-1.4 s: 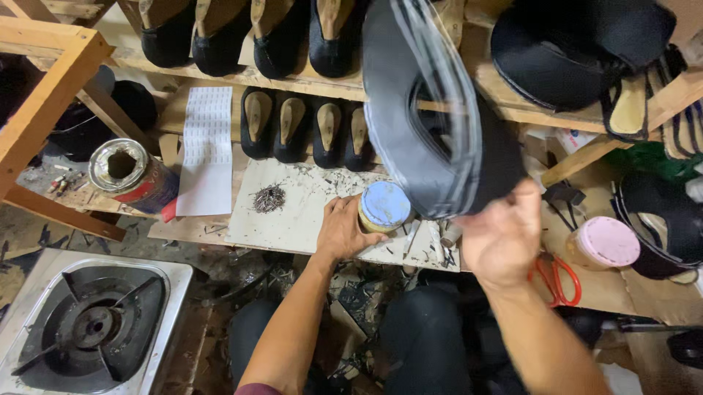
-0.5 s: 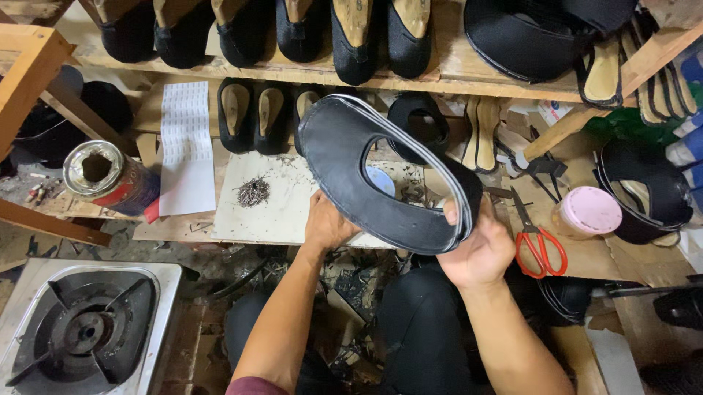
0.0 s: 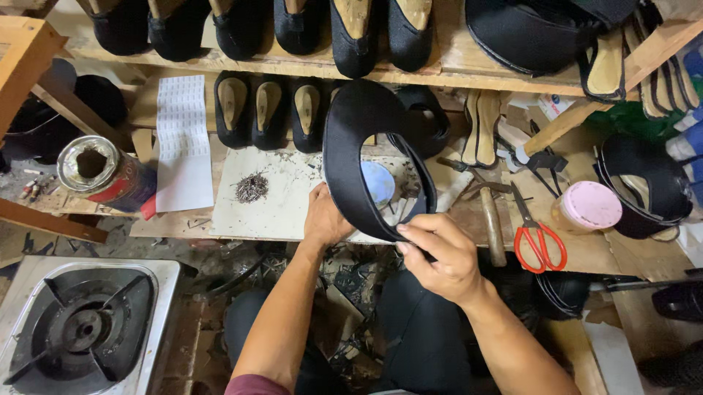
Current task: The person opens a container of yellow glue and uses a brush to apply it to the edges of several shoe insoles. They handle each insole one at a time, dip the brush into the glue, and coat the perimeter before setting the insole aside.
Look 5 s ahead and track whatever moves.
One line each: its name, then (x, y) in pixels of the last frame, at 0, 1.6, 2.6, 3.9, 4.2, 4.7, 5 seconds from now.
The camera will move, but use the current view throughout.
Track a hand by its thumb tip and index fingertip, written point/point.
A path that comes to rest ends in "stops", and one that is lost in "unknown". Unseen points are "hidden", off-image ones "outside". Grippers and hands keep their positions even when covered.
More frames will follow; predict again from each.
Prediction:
thin bunch of black shoe uppers: (376, 160) (368, 0) (405, 315) (429, 228) (444, 191) (262, 251) (274, 268)
left hand: (368, 213)/(361, 191) (375, 224)/(349, 170) (336, 74)/(314, 23) (321, 226)/(321, 215) (321, 225)/(318, 210) (270, 306)/(279, 290) (277, 321)/(290, 307)
right hand: (404, 243)/(403, 228) outside (426, 377)/(429, 356) (448, 291)/(457, 272) (453, 242)/(462, 224) (386, 177)/(392, 148) (408, 153)/(407, 125)

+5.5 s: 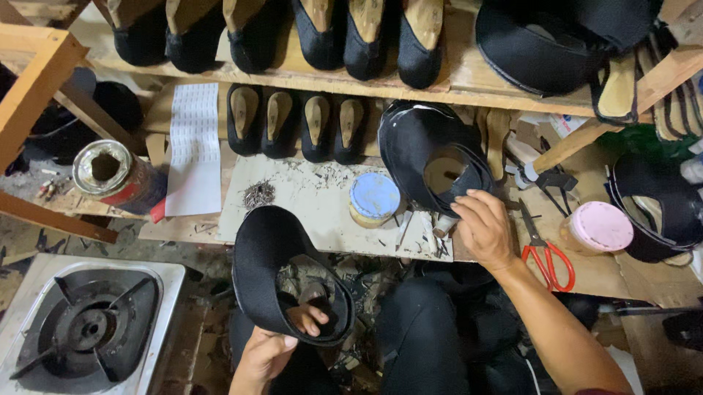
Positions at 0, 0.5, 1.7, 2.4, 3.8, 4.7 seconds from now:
thin bunch of black shoe uppers: (288, 274) (285, 276) (301, 208) stops
thick stack of black shoe uppers: (435, 157) (438, 157) (386, 279) (374, 273) (356, 270) (360, 294)
left hand: (290, 342)/(306, 331) (288, 339)/(302, 331) (327, 253)/(354, 249) (301, 260)/(341, 245) (332, 301)/(358, 264) (330, 303)/(334, 272)
right hand: (464, 217)/(455, 205) (469, 218)/(460, 209) (426, 342)/(424, 331) (422, 333)/(425, 324) (409, 334)/(404, 314) (414, 365)/(389, 327)

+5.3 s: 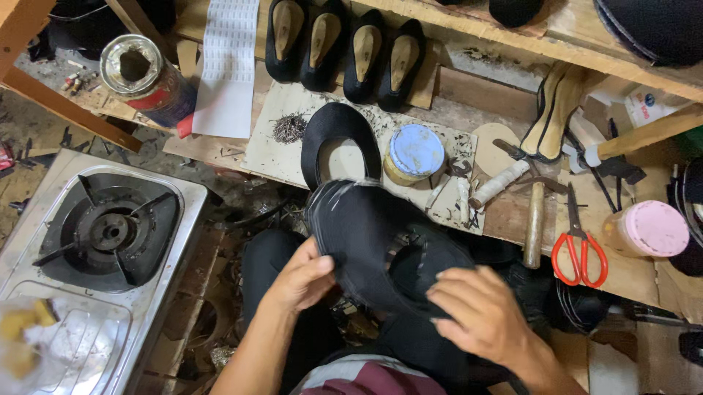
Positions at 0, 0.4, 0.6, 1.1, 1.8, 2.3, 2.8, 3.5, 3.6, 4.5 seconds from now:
thin bunch of black shoe uppers: (341, 145) (341, 145) (341, 145) (345, 157) (336, 212) (514, 123) (514, 98) hidden hidden hidden
thick stack of black shoe uppers: (387, 247) (510, 102) (488, 100) (503, 104) (503, 104) (503, 104) (496, 103) (413, 233) (419, 237) (391, 246)
left hand: (328, 259)/(352, 228) (286, 242)/(296, 214) (282, 238)/(291, 213) (283, 244)/(292, 219) (312, 221)/(319, 198) (281, 232)/(282, 208) (281, 227)/(284, 205) (389, 238)/(386, 194) (389, 243)/(386, 207) (364, 270)/(370, 242)
right hand: (436, 323)/(434, 292) (492, 144)/(511, 133) (480, 116)/(500, 95) (356, 216)/(346, 195) (389, 278)/(382, 265) (488, 184)/(500, 171) (474, 127)/(491, 105) (435, 318)/(421, 301) (438, 321)/(422, 303) (432, 324)/(417, 280)

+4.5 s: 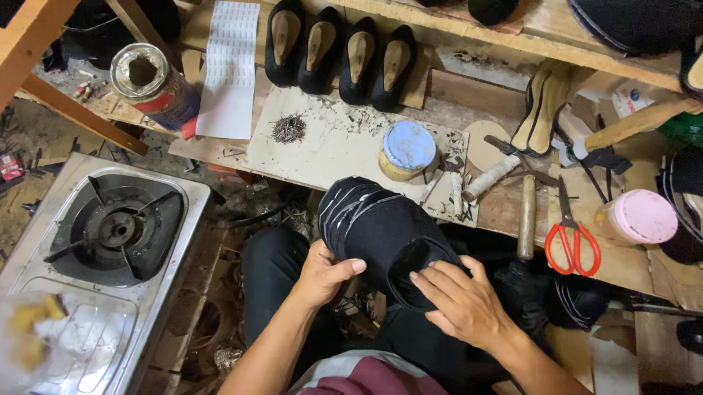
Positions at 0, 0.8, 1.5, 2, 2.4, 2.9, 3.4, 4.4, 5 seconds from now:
thick stack of black shoe uppers: (387, 241) (381, 241) (380, 241) (380, 241) (377, 242) (375, 237) (379, 244) (371, 247) (333, 227)
left hand: (361, 265)/(366, 238) (344, 233)/(372, 227) (357, 246)/(351, 205) (355, 241)/(353, 209) (352, 240)/(355, 213) (352, 242)/(351, 203) (342, 241)/(344, 207) (333, 239)/(320, 194) (303, 212)/(299, 198)
right hand: (430, 318)/(414, 274) (411, 307)/(406, 293) (410, 310)/(405, 295) (410, 311)/(404, 299) (412, 310)/(398, 293) (407, 305)/(401, 283) (412, 312)/(400, 283) (408, 314)/(406, 292) (375, 299)/(385, 267)

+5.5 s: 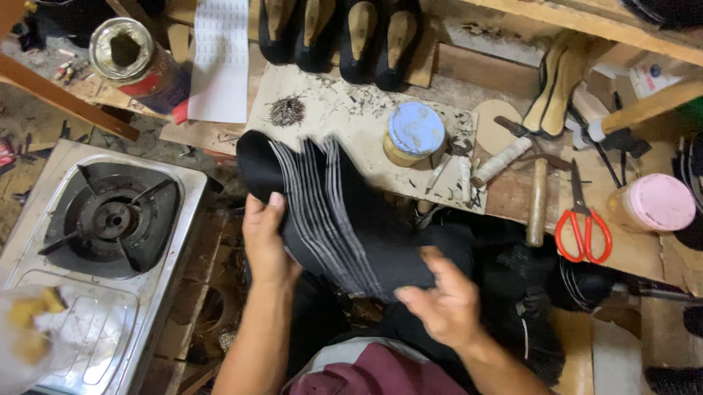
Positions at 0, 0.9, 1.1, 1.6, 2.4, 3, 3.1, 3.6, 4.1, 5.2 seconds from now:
thick stack of black shoe uppers: (346, 222) (480, 73) (480, 73) (480, 73) (480, 73) (480, 73) (480, 73) (480, 73) (480, 73) (487, 107)
black fabric shoe upper: (259, 165) (304, 194) (321, 211) (332, 213) (358, 214) (360, 224) (357, 218) (372, 139) (484, 82) hidden
left hand: (279, 195)/(278, 176) (275, 201)/(285, 185) (275, 194)/(306, 178) (286, 192)/(305, 178) (295, 212)/(294, 196) (305, 214)/(296, 207) (304, 216)/(302, 200) (255, 205)/(259, 184) (267, 214)/(269, 199) (320, 217)/(311, 183)
right hand: (406, 294)/(420, 254) (378, 257)/(375, 221) (369, 266)/(366, 239) (390, 263)/(392, 251) (416, 255)/(421, 256) (410, 260)/(414, 262) (413, 258)/(416, 259) (414, 203)/(432, 185) (493, 133)/(516, 130) (469, 199)/(486, 192)

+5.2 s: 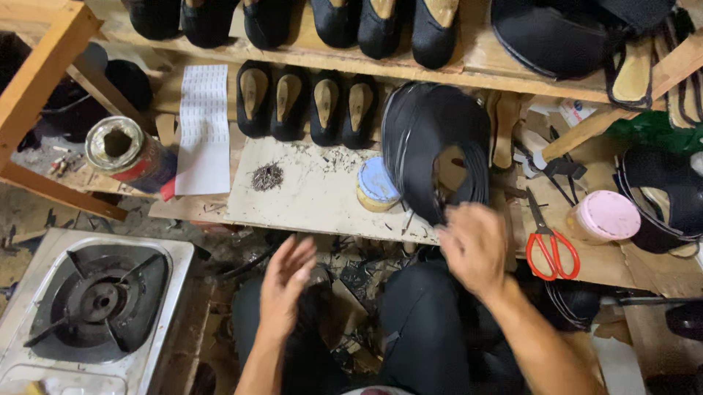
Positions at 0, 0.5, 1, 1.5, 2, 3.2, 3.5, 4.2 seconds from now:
thick stack of black shoe uppers: (436, 151) (376, 247) (446, 135) (440, 129) (444, 134) stops
left hand: (304, 267)/(293, 236) (351, 257)/(350, 236) (276, 267)/(273, 249) (285, 280)/(287, 268) (286, 284)/(284, 274) (356, 323)/(370, 307) (359, 331)/(387, 325) (314, 298)/(354, 255)
right hand: (437, 231)/(450, 223) (418, 322)/(418, 311) (442, 175)/(450, 164) (423, 172)/(430, 130) (420, 268)/(427, 245) (425, 325)/(384, 315) (414, 323)/(377, 311) (337, 374)/(351, 324)

